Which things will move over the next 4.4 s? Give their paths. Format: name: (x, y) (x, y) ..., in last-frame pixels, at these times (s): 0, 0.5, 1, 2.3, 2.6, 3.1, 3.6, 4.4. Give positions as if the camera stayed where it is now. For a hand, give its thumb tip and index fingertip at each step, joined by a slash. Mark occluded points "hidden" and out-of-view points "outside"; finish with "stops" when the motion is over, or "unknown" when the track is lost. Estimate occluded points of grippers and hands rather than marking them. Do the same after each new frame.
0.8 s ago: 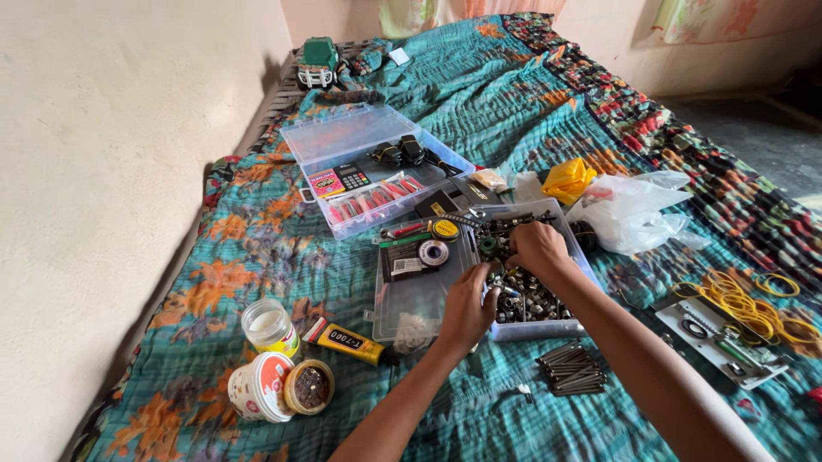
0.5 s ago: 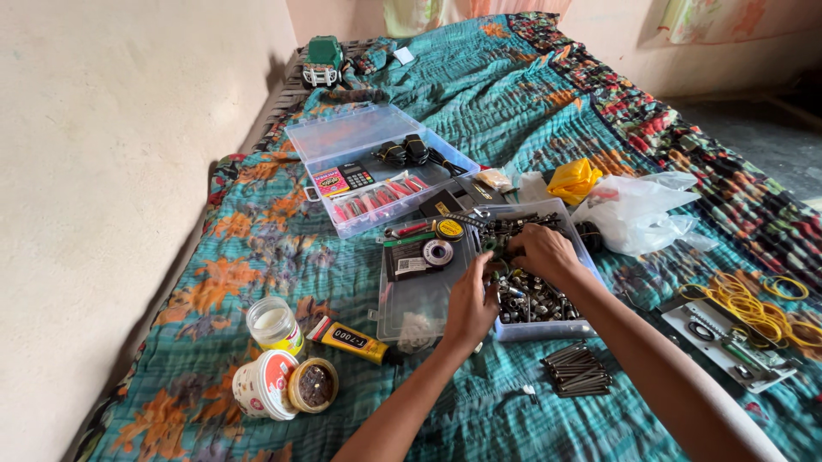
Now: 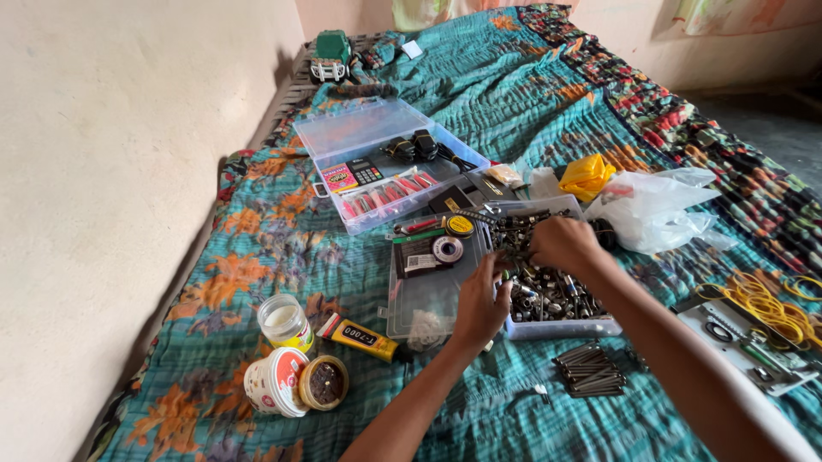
bunch of long dark screws: (588, 370) (588, 370) (610, 375) (601, 379) (597, 378) (594, 374) (588, 373) (582, 377)
left hand: (509, 282)/(504, 256) (573, 310)/(570, 291) (590, 394)/(595, 384) (575, 396)/(578, 379) (559, 378)/(560, 358) (560, 371)/(569, 345) (555, 370)/(571, 345) (563, 375)/(577, 361)
right hand: (537, 261)/(541, 255) (602, 323)/(603, 316) (626, 409)/(624, 387) (637, 408)/(626, 358) (634, 402)/(626, 351) (604, 400)/(608, 334) (585, 401)/(590, 337) (589, 405)/(590, 357)

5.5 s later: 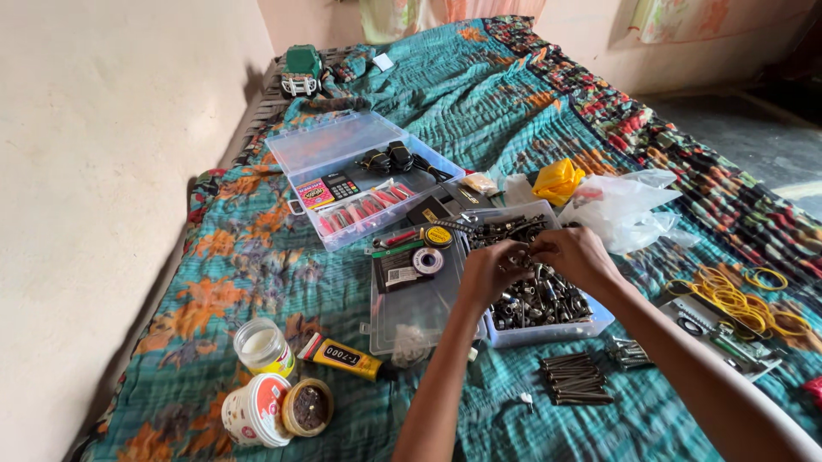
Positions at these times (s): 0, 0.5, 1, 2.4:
long dark screw: (527, 254) (507, 243) (507, 245) (496, 238)
left hand: (530, 273)/(526, 251) (519, 249)/(513, 249) (520, 252)/(514, 250) (505, 241)/(500, 243)
right hand: (534, 257)/(535, 248) (538, 302)/(545, 292) (544, 280)/(553, 274) (518, 260)/(526, 255)

